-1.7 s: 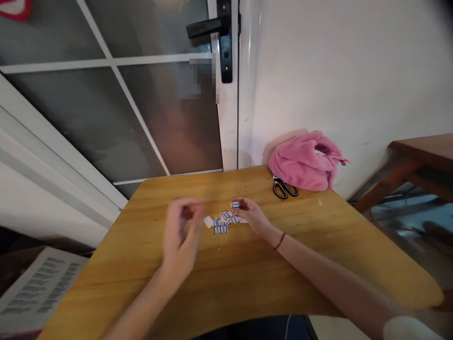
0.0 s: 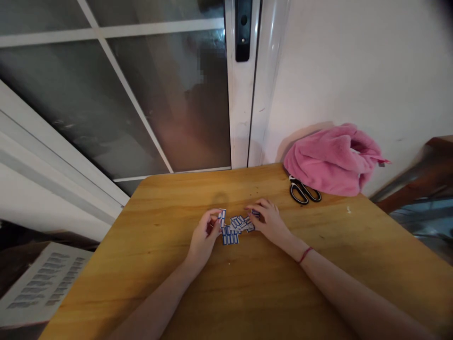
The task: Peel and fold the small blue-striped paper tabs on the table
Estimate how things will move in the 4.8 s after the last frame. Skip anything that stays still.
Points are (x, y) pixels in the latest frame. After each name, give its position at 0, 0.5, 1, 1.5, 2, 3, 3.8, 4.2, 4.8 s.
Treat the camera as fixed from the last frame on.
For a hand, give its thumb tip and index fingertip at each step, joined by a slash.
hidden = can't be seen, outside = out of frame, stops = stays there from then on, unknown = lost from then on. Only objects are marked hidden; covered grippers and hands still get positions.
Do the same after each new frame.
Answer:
blue-striped paper tab: (222, 216) (221, 218) (222, 221) (228, 231) (231, 230) (229, 227) (226, 226) (206, 213) (207, 214)
blue-striped paper tab: hidden (242, 220) (250, 208) (237, 224) (238, 224) hidden hidden hidden hidden
blue-striped paper tab: hidden hidden hidden hidden hidden hidden hidden (247, 222) (252, 212)
left hand: (222, 220)/(222, 213) (221, 221)/(221, 215) (224, 222)/(222, 215) (235, 230)/(233, 227) (238, 234)/(233, 230) (230, 226)/(226, 228) (227, 223)/(223, 225) (206, 211)/(207, 210) (214, 230)/(219, 223)
right hand: (250, 214)/(245, 210) (247, 221)/(250, 220) (252, 209)/(250, 201) (238, 227)/(243, 230) (239, 225)/(245, 238) (250, 228)/(247, 217) (250, 227)/(249, 216) (252, 222)/(252, 218) (255, 210)/(253, 209)

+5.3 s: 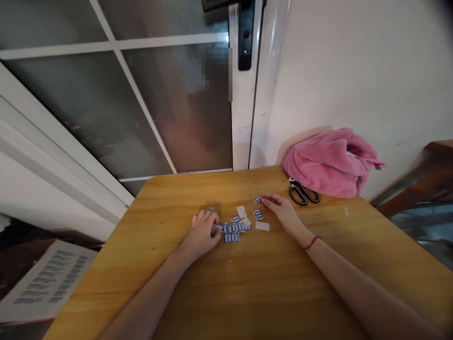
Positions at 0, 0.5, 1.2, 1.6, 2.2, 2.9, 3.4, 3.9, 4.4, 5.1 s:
blue-striped paper tab: (258, 199) (249, 208) (239, 223) (238, 227) (236, 231) (237, 227) stops
white-backed paper tab: (219, 229) (224, 220) (233, 226) hidden hidden hidden hidden hidden hidden hidden
left hand: (216, 230)/(218, 227) (221, 219)/(223, 220) (233, 229)/(236, 224) (236, 232)/(239, 230) (236, 230)/(237, 236) (235, 230)/(234, 228) (233, 228)/(233, 225) (233, 228)/(230, 225) (231, 229)/(232, 230) (234, 231)/(229, 224)
right hand: (263, 199)/(260, 197) (253, 210)/(252, 209) (243, 225)/(241, 222) (243, 227)/(236, 225) (241, 231)/(231, 224) (240, 230)/(237, 222) (241, 229)/(240, 221) (241, 229)/(240, 222) (241, 227)/(243, 229) (242, 227)/(246, 229)

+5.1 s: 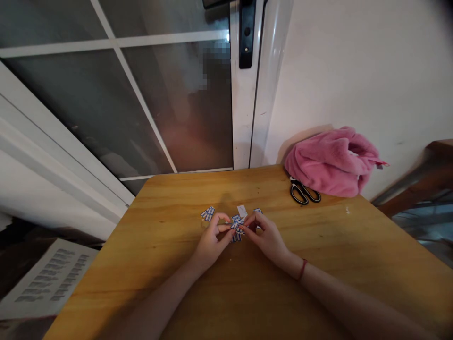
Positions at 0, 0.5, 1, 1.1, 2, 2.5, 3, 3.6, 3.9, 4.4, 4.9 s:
blue-striped paper tab: (258, 212) (258, 213) (257, 214) (257, 214) (260, 215) (241, 229) (238, 228) hidden hidden hidden hidden
blue-striped paper tab: (236, 225) (235, 223) (231, 220) (232, 220) (233, 220) (234, 221) (235, 224) (229, 218) stops
left hand: (235, 230)/(229, 223) (234, 227)/(232, 227) (229, 221)/(226, 221) (229, 221)/(226, 221) (230, 222)/(228, 221) (233, 225)/(232, 224) (235, 226)/(238, 226) (230, 220)/(229, 220) stops
right hand: (242, 226)/(246, 228) (256, 209)/(254, 209) (255, 216)/(261, 211) (255, 216)/(260, 212) (258, 217)/(260, 213) (242, 223)/(244, 221) (240, 226)/(241, 224) (244, 211)/(247, 203) (245, 213)/(244, 207) (243, 214)/(241, 208) (246, 207)/(248, 205)

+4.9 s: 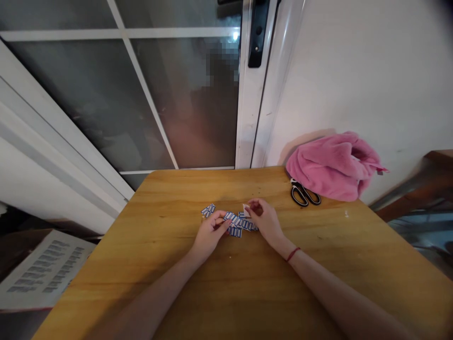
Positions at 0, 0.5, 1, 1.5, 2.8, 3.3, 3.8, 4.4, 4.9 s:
blue-striped paper tab: (231, 218) (232, 219) (234, 221) (234, 220) (226, 220) (224, 221) stops
white-backed paper tab: (246, 210) (235, 225) (237, 224) hidden hidden hidden hidden hidden hidden
right hand: (247, 206)/(249, 204) (236, 226)/(236, 216) (241, 221)/(237, 213) (259, 214)/(261, 203) (259, 232)/(261, 224) (261, 231)/(258, 222) (259, 235)/(257, 224) (264, 236)/(258, 228) (267, 232)/(259, 226)

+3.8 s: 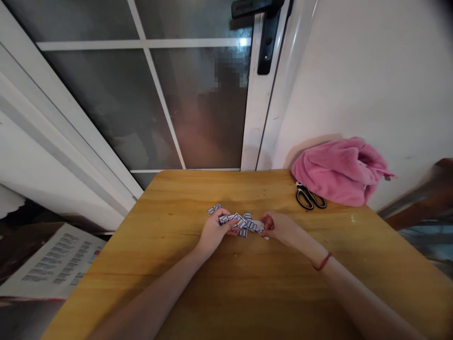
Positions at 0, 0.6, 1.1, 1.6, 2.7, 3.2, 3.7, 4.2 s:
blue-striped paper tab: (229, 219) (228, 219) (227, 218) (228, 218) (234, 226) (237, 223) (239, 223) (237, 226)
left hand: (239, 220)/(230, 218) (238, 218)/(229, 216) (238, 218)/(229, 217) (238, 218)/(230, 217) (244, 228)/(240, 222) (245, 228)/(241, 218) (244, 228)/(245, 216) (247, 234)/(243, 209)
right hand: (264, 236)/(262, 225) (269, 237)/(263, 229) (272, 234)/(264, 227) (264, 220)/(263, 214) (246, 226)/(245, 223) (249, 222)/(248, 224) (250, 220)/(247, 220) (245, 226)/(238, 221)

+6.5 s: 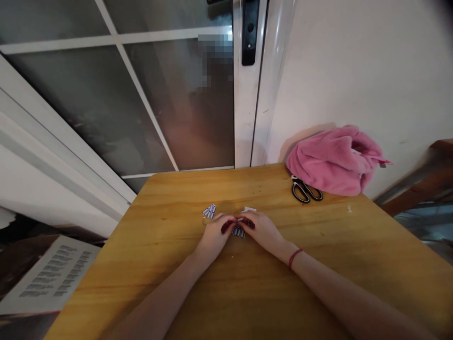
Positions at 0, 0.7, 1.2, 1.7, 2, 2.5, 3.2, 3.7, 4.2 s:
blue-striped paper tab: (238, 221) (237, 221) (237, 219) (236, 219) (235, 218) (235, 218) (266, 193) (271, 194) (271, 195)
right hand: (240, 223)/(236, 220) (242, 219)/(238, 222) (242, 223)/(239, 225) (242, 224)/(239, 226) (242, 225)/(237, 227) (242, 224)/(237, 225) (273, 192)/(270, 192) (276, 195)/(273, 196) (277, 196)/(273, 193)

